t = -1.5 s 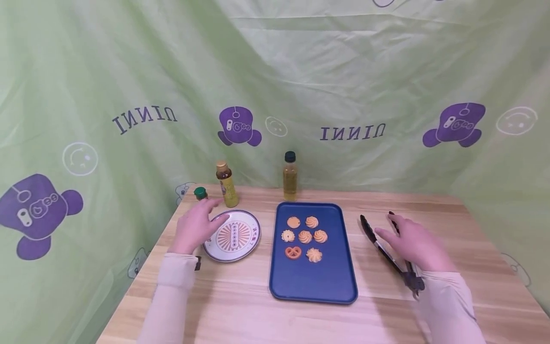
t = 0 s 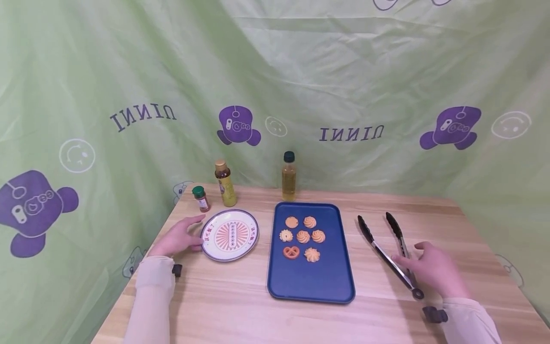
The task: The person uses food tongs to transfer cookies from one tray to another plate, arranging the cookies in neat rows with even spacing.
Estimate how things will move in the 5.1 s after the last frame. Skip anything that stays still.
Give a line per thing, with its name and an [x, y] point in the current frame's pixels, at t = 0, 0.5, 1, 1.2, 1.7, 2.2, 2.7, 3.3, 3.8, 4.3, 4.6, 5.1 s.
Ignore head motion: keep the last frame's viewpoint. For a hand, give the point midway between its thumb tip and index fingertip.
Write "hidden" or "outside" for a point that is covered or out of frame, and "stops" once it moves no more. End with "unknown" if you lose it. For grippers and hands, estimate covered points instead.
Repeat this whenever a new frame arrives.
black-tipped metal tongs: [394, 251] [395, 252] [393, 251] [393, 251] [393, 251] [389, 246] [370, 240] [348, 236] [336, 239] [328, 239] [325, 239] [322, 237]
right hand: [408, 252] [400, 263] [397, 266] [397, 267] [397, 262] [396, 249] [373, 240] [348, 235] [337, 239] [328, 241] stops

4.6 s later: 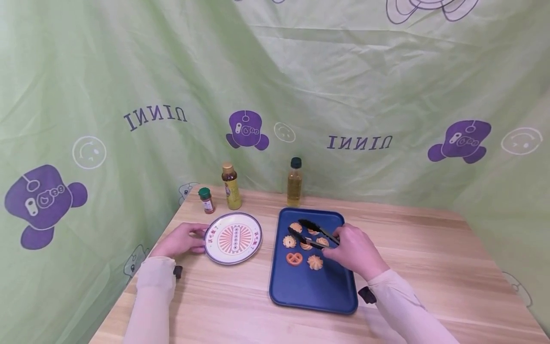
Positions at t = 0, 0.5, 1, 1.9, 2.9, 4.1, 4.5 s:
black-tipped metal tongs: [330, 247] [327, 244] [326, 243] [323, 242] [274, 239] [259, 241] [259, 240]
round golden cookie: [296, 227] [295, 228] [296, 228] [291, 223] [244, 221] [231, 226] [230, 226]
right hand: [330, 247] [329, 249] [329, 250] [324, 245] [272, 246] [259, 247] [260, 248]

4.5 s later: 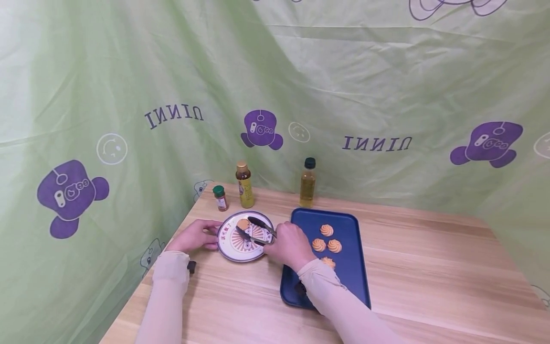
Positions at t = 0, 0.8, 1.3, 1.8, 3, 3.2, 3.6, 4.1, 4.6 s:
black-tipped metal tongs: [271, 240] [301, 247] [331, 251] [357, 254] [362, 255] [361, 255] [362, 255] [360, 253] [348, 247]
golden swirl cookie: [327, 230] [327, 230] [327, 230] [327, 230] [327, 230] [328, 229] [328, 229] [325, 228] [315, 223]
right hand: [272, 248] [302, 251] [331, 254] [356, 256] [362, 258] [362, 258] [362, 258] [359, 255] [348, 249]

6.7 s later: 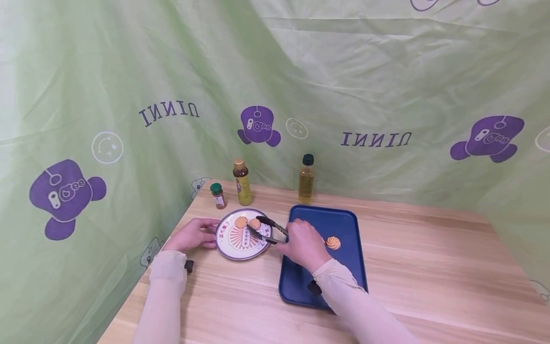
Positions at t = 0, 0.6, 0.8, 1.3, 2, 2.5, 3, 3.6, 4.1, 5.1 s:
black-tipped metal tongs: [283, 239] [286, 238] [289, 239] [307, 242] [329, 253] [333, 257] [332, 258] [331, 257] [325, 251] [270, 240]
pale flower cookie with dark center: [299, 239] [299, 239] [299, 239] [299, 239] [299, 239] [299, 239] [299, 239] [298, 238] [290, 230] [242, 224]
right hand: [284, 247] [287, 246] [290, 243] [306, 244] [330, 255] [332, 262] [333, 263] [332, 261] [325, 251] [272, 246]

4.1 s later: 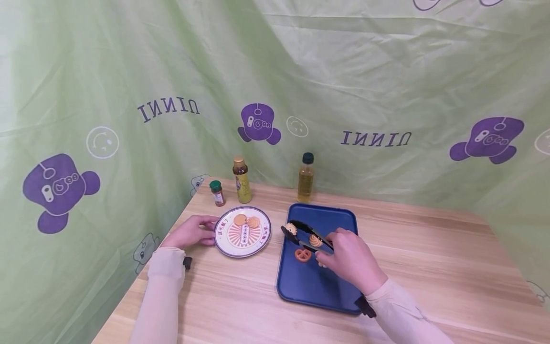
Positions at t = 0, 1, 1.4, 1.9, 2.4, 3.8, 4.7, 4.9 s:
black-tipped metal tongs: [325, 250] [269, 239] [261, 241] [257, 245] [257, 244] [310, 253] [351, 265] [353, 267]
pale flower cookie with dark center: [290, 229] [241, 223] [235, 225] [230, 230] stops
right hand: [324, 250] [271, 245] [263, 246] [258, 248] [258, 248] [309, 252] [348, 264] [351, 266]

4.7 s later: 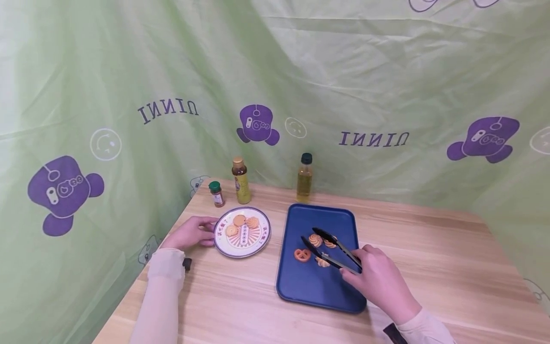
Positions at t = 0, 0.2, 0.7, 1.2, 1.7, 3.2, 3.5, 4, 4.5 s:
black-tipped metal tongs: [350, 265] [352, 267] [354, 267] [353, 267] [352, 265] [296, 251] [284, 250] [276, 251] [275, 251]
golden swirl cookie: [315, 240] [315, 240] [315, 240] [315, 240] [313, 239] [261, 229] [252, 230] [244, 233] [244, 232]
right hand: [348, 264] [350, 265] [352, 268] [352, 269] [351, 267] [294, 253] [285, 252] [278, 255] [277, 256]

